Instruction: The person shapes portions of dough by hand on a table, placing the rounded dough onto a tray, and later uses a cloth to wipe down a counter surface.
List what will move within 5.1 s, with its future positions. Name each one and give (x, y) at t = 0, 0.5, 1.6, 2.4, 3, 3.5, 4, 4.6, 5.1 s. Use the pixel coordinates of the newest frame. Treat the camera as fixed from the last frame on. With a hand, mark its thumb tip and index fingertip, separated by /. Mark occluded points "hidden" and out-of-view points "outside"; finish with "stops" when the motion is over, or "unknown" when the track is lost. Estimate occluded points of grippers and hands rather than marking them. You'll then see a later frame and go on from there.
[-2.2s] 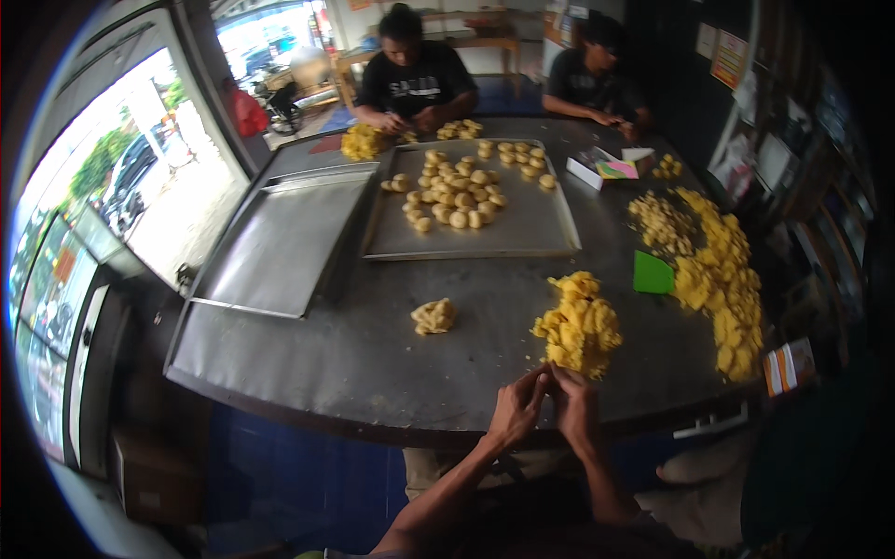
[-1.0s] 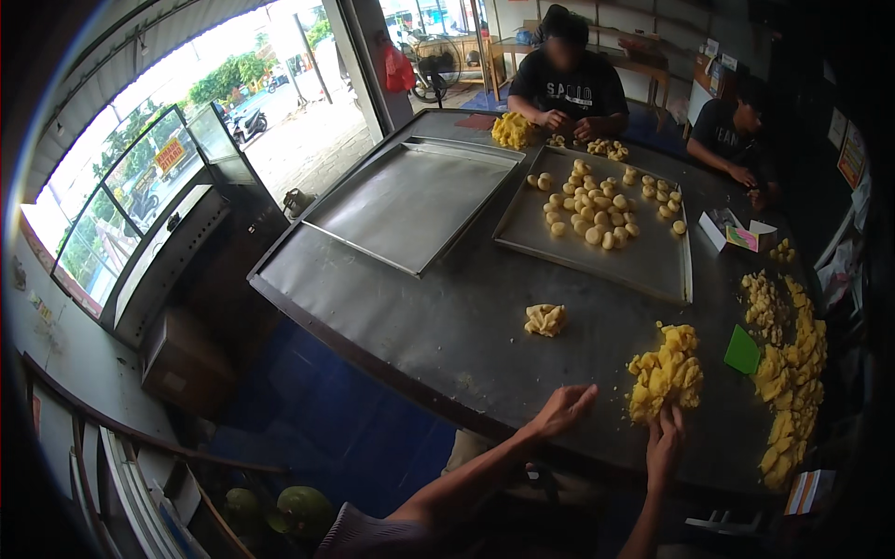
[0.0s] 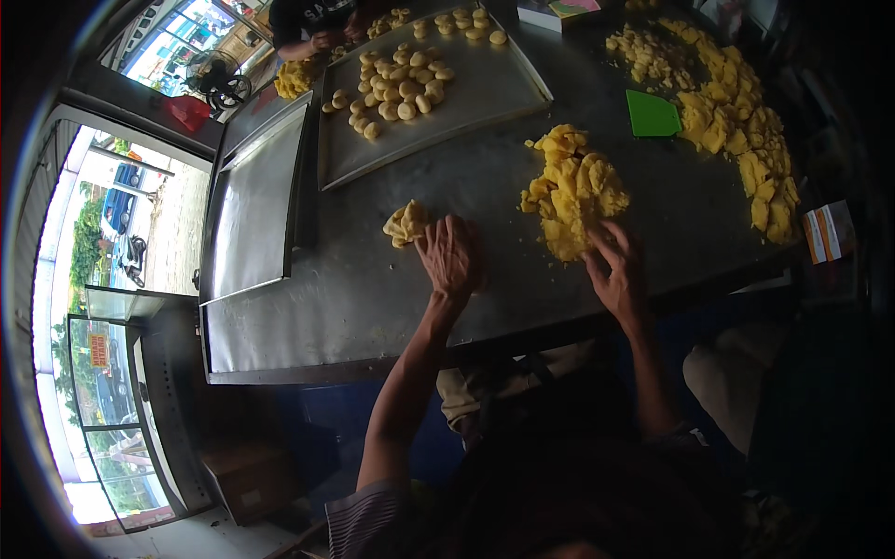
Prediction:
pale dough lump: (406, 224) (406, 224) (393, 225) (391, 235) stops
small filled dough ball: hidden (443, 169) (458, 104) stops
small filled dough ball: hidden hidden hidden hidden hidden (487, 274) (532, 265) (501, 282) (491, 277)
left hand: (462, 221)/(456, 226) (416, 223)/(416, 191) (391, 248)/(390, 239) (480, 237)/(466, 221) (480, 239)/(462, 225) (482, 272)/(471, 258) (527, 267)/(526, 257) (521, 287)/(512, 276) (521, 281)/(515, 283)
right hand: (588, 257)/(594, 230) (583, 257)/(589, 227) (615, 247)/(611, 221) (623, 242)/(619, 223) (625, 248)/(621, 234) (633, 277)/(623, 250) (549, 273)/(538, 252) (508, 298)/(496, 278) (541, 268)/(538, 235)

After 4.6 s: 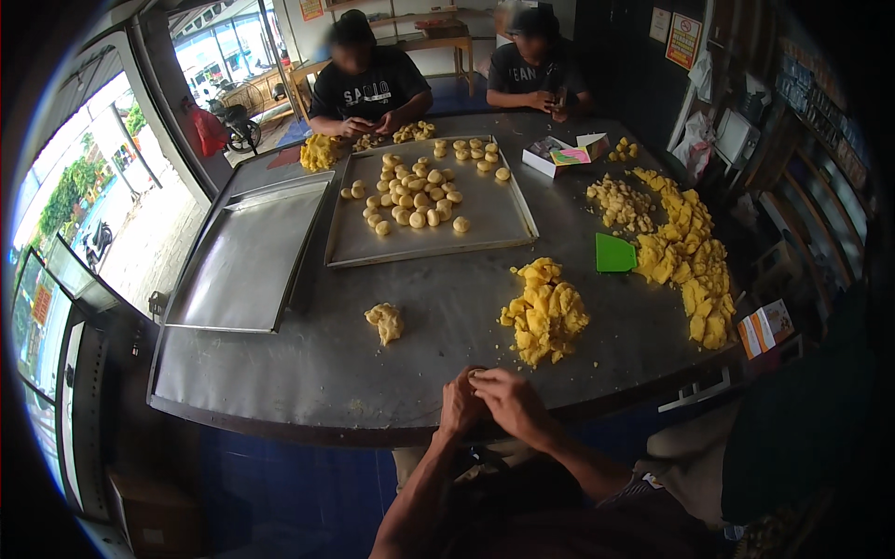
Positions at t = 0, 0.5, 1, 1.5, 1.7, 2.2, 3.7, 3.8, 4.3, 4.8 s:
small filled dough ball: (475, 377) (468, 372) (460, 367) (446, 375) (440, 378) hidden hidden hidden hidden hidden
left hand: (490, 385)/(483, 375) (491, 379)/(484, 382) (459, 367)/(462, 370) (451, 373)/(450, 365) (438, 372)/(436, 366) (447, 362)/(439, 347) (365, 314)/(366, 318) (370, 320)/(367, 318) (415, 367)/(415, 351) (463, 342)/(452, 324)
right hand: (482, 390)/(475, 372) (511, 369)/(512, 342) (547, 367)/(544, 352) (556, 360)/(555, 344) (563, 354)/(562, 336) (557, 362)/(561, 340) (573, 357)/(577, 334) (572, 367)/(578, 343) (577, 356)/(580, 332) (574, 361)/(570, 346)

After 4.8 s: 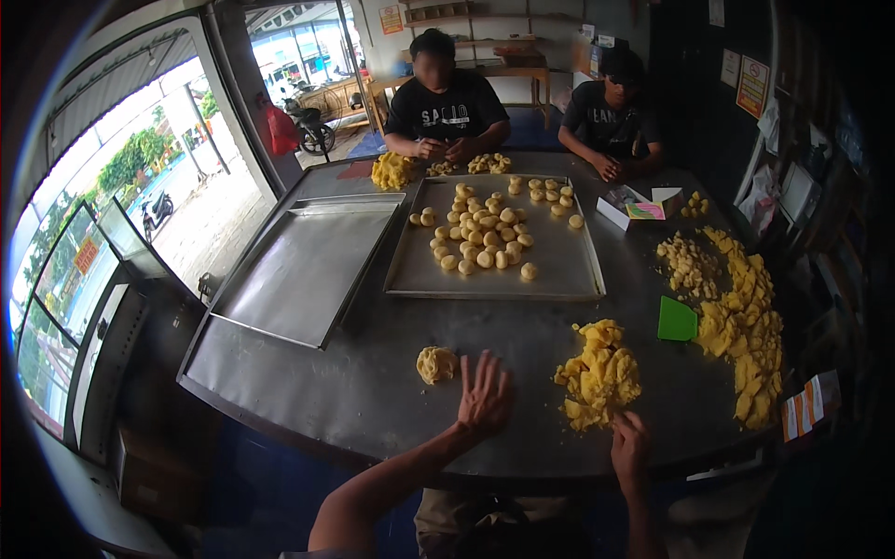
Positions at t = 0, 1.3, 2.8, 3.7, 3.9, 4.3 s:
small filled dough ball: hidden (502, 413) (548, 428) (493, 421) (481, 419) (472, 416)
left hand: (511, 392)/(504, 372) (500, 415)/(494, 404) (544, 443)/(538, 435) (489, 425)/(491, 413) (482, 410)/(477, 406) (479, 396)/(473, 386)
right hand: (617, 427)/(617, 411) (625, 457)/(626, 430) (553, 431)/(561, 406) (610, 430)/(610, 409) (608, 431)/(609, 410) (612, 424)/(612, 408)

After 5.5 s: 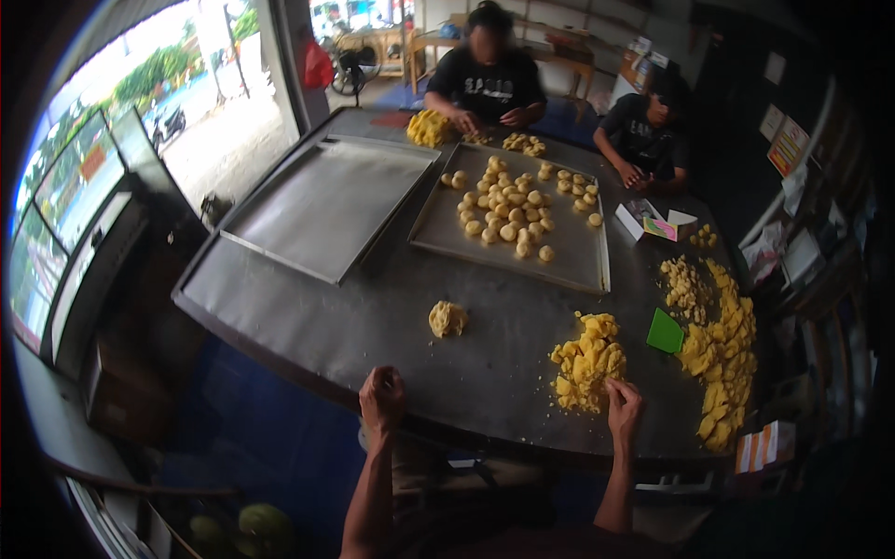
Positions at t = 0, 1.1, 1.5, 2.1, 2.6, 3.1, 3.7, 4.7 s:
left hand: (393, 375)/(390, 374) (401, 372)/(397, 371) (398, 374)/(396, 371) (395, 374)/(393, 370) (393, 377)/(391, 376) (397, 383)/(390, 377) (392, 383)/(383, 396) (391, 379)/(384, 392)
right hand: (614, 391)/(610, 377) (467, 290)/(492, 230) (484, 281)/(498, 264) (579, 349)/(598, 331) (611, 338)/(628, 310) (645, 432)/(657, 425) stops

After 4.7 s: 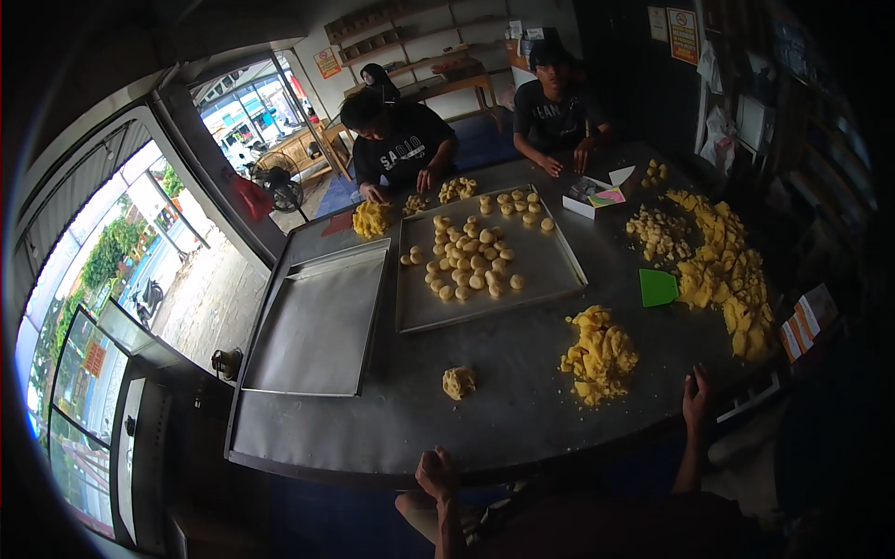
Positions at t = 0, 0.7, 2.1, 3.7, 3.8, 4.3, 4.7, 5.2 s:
left hand: (438, 449)/(437, 462) (443, 449)/(441, 463) (446, 441)/(447, 452) (294, 504)/(295, 513) (281, 515)/(283, 522) outside outside (233, 556)/(236, 556)
right hand: (690, 378)/(695, 367) (694, 377)/(698, 367) (515, 404)/(514, 359) (353, 266)/(353, 259) (345, 344)/(345, 350) (349, 400)/(357, 383) (305, 432)/(307, 427) (200, 435)/(205, 440)

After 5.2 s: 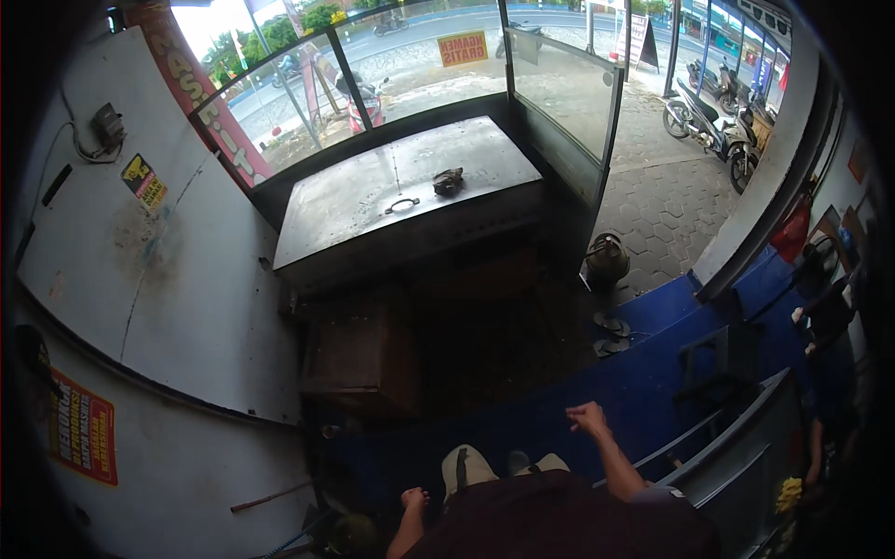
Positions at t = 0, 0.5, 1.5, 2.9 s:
checkered cloth: (447, 182) (447, 182) (457, 177) (628, 197)
left hand: (420, 486)/(423, 487) (400, 333)/(398, 337) (479, 180)/(480, 184) (473, 170)/(477, 174)
right hand: (573, 412)/(568, 416) (563, 374)/(557, 382) (554, 268)/(553, 273) (644, 231)/(661, 219)

